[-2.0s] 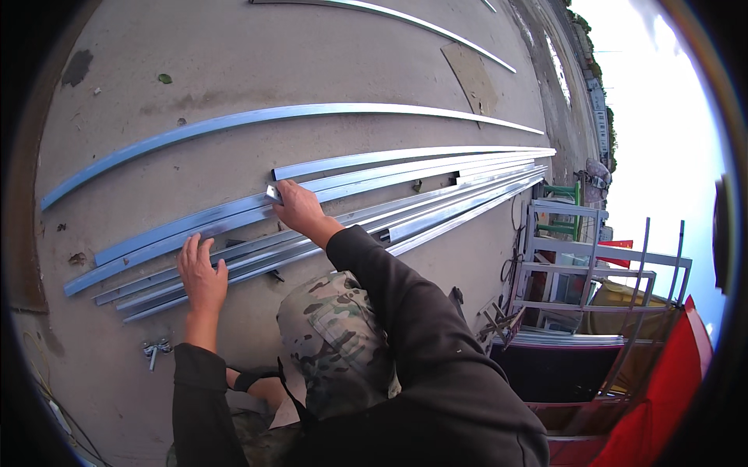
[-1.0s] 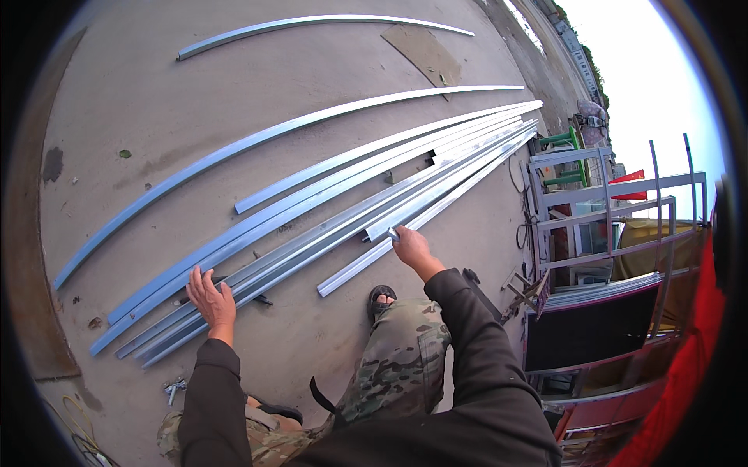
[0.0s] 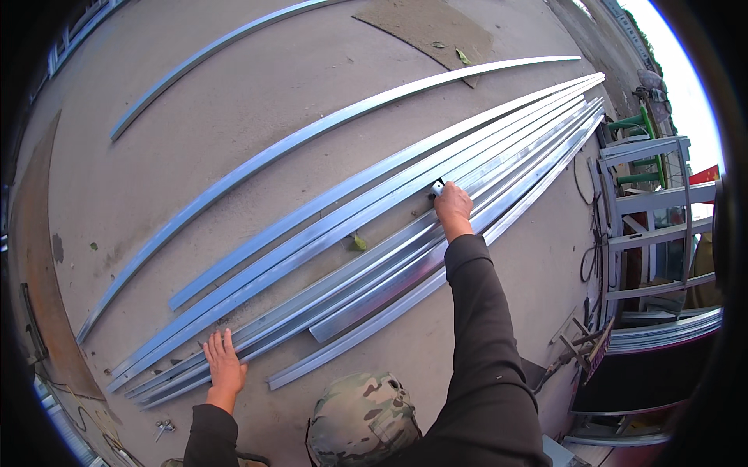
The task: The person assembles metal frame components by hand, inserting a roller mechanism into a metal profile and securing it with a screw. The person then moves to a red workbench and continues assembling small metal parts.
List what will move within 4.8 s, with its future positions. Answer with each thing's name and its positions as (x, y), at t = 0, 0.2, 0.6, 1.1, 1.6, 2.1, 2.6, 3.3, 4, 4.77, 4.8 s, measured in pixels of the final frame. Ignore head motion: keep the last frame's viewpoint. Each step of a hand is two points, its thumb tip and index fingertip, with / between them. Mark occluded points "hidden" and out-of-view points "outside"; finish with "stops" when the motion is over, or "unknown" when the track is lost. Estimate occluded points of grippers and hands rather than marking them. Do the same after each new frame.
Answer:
long rectangular silver metal tube: (528, 130) (529, 128) (507, 157) (322, 310) (184, 452) (239, 456) (242, 462) outside (245, 457) (253, 456) (254, 458)
small metal bracket with holes: (437, 189) (431, 188) (336, 240) (239, 312) (139, 391) (190, 356) (208, 364) (214, 371) (210, 358) (206, 348) (206, 349)
left hand: (245, 365)/(225, 331) (244, 366)/(223, 331) (248, 359)/(226, 323) (200, 329)/(207, 310) (109, 397)/(116, 388) (108, 421)/(114, 415) (118, 434)/(123, 427) (108, 436)/(112, 426) (107, 423)/(116, 421) (111, 432)/(109, 414) (112, 435)/(109, 415)
right hand: (443, 196)/(447, 194) (441, 191)/(439, 191) (354, 247)/(352, 243) (156, 367)/(156, 361) (149, 404)/(143, 384) (198, 369)/(188, 341) (214, 375)/(209, 355) (218, 381)/(208, 358) (217, 370)/(206, 345) (211, 363)/(206, 335) (210, 363)/(205, 334)

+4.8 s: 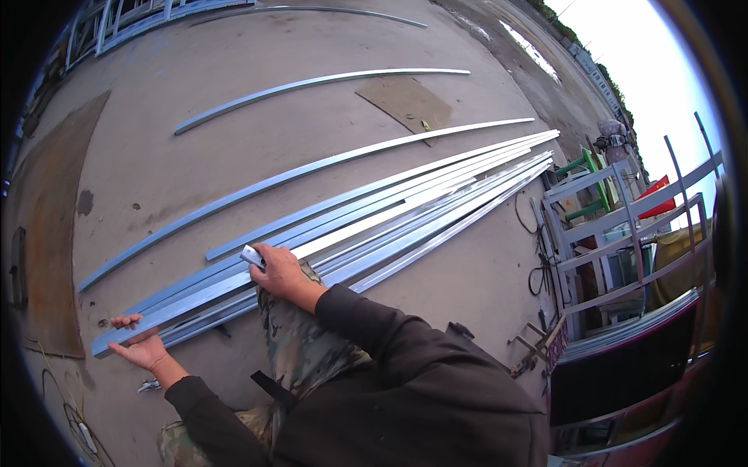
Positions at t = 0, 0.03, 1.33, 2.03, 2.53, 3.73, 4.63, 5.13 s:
small metal bracket with holes: (252, 257) (252, 257) (256, 254) (257, 251) (263, 247) stops
left hand: (108, 341)/(115, 323) (108, 343)/(115, 323) (132, 336)/(145, 334) (116, 329)/(128, 328) (114, 326)/(126, 324) stops
right hand: (253, 267)/(255, 249) (252, 267)/(255, 248) (259, 262)/(263, 249) (257, 259)/(262, 244) (262, 255)/(266, 237) stops

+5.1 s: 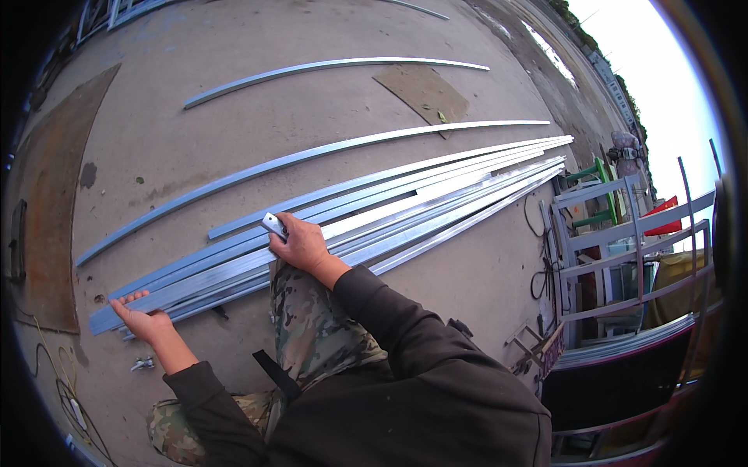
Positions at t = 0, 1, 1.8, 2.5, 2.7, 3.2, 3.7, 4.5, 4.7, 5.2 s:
long rectangular silver metal tube: (332, 231) (335, 234) (333, 232) (334, 229) (334, 229) (283, 249) (215, 285) (214, 297) stops
small metal bracket with holes: (275, 225) (278, 227) (277, 225) (275, 235) (276, 235) (238, 251) (155, 305) (165, 313) stops
left hand: (111, 300)/(124, 300) (112, 297)/(125, 301) (112, 295)/(126, 300) (113, 294)/(126, 299) (113, 294)/(127, 299) (120, 310)/(137, 294) (136, 331)/(148, 293) (155, 311)/(158, 301) stops
right hand: (272, 234)/(277, 216) (275, 236)/(280, 217) (274, 234)/(280, 215) (274, 245)/(271, 223) (274, 245)/(272, 223) (238, 264)/(234, 243) (163, 314)/(149, 295) (171, 320)/(161, 306) stops

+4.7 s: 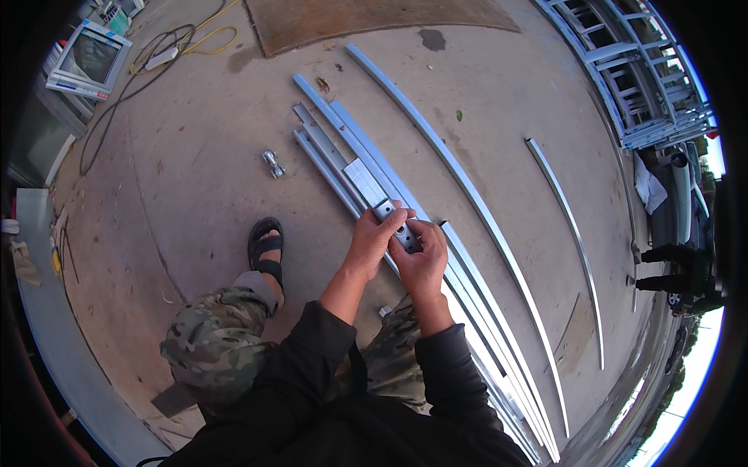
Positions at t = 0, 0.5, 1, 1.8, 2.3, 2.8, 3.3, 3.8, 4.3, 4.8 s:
long rectangular silver metal tube: (449, 297) (450, 296) (449, 296) (449, 298) (448, 300) (437, 286) (444, 263) (420, 260) (417, 250) (410, 254)
small metal bracket with holes: (397, 225) (399, 226) (398, 226) (398, 227) (399, 227) (402, 228) (413, 205) (383, 205) (386, 202) (376, 208)
left hand: (401, 211)/(398, 205) (404, 210)/(406, 209) (402, 211)/(405, 209) (401, 210)/(405, 208) (401, 211)/(404, 208) (406, 218)/(410, 212) (314, 194)/(309, 193) (265, 169)/(254, 161) (384, 176)/(380, 179) (372, 184)/(371, 184)
right hand: (392, 236)/(409, 224) (393, 238)/(409, 223) (392, 238)/(410, 222) (392, 238)/(411, 221) (391, 237)/(411, 221) (415, 247)/(410, 257) (417, 221)/(418, 229) (387, 219)/(398, 210) (378, 218)/(395, 203) (372, 219)/(382, 220)

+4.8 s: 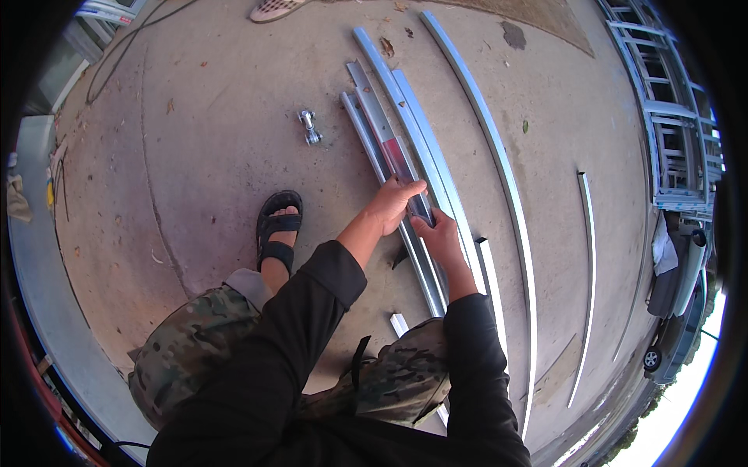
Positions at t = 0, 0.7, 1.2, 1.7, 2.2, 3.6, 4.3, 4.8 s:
metal roller trolley with bolt: (310, 127) (310, 127) (310, 127) (310, 127) (310, 127) (310, 128) (359, 187) (342, 205)
left hand: (425, 181)/(421, 179) (420, 184)/(416, 181) (404, 168)/(416, 176) (401, 184)/(412, 179) (403, 182)/(415, 181) (316, 134)/(310, 141) (349, 185)/(361, 178) (333, 194)/(338, 190)

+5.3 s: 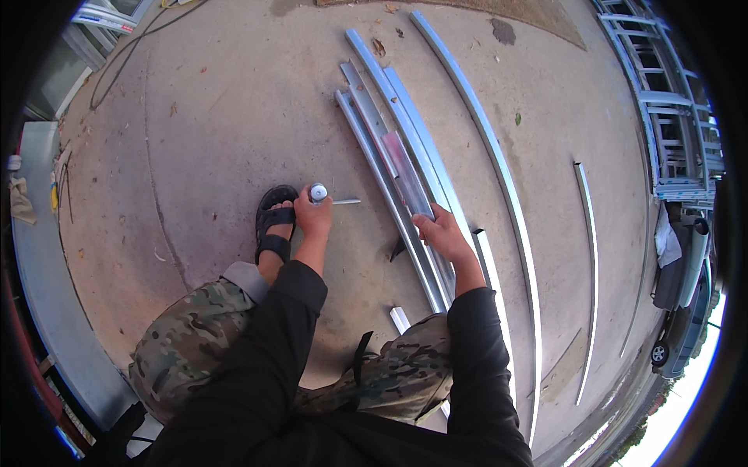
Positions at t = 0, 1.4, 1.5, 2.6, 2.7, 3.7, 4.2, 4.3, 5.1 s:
metal roller trolley with bolt: (320, 197) (320, 203) (320, 203) (320, 203) (320, 203) (322, 201) (344, 206) (350, 206) (361, 213)
left hand: (328, 195)/(308, 184) (385, 167)/(419, 174) (386, 165)/(424, 175) (403, 173)/(414, 175) (405, 174)/(415, 176) (325, 208)/(308, 187) (355, 209)/(344, 198) (363, 209)/(357, 197) (360, 212)/(367, 201)
right hand: (414, 216)/(419, 222) (431, 209)/(439, 217) (442, 202)/(439, 217) (421, 217)/(421, 209) (417, 219)/(420, 209) (425, 216)/(427, 192) (436, 208)/(437, 185) stops

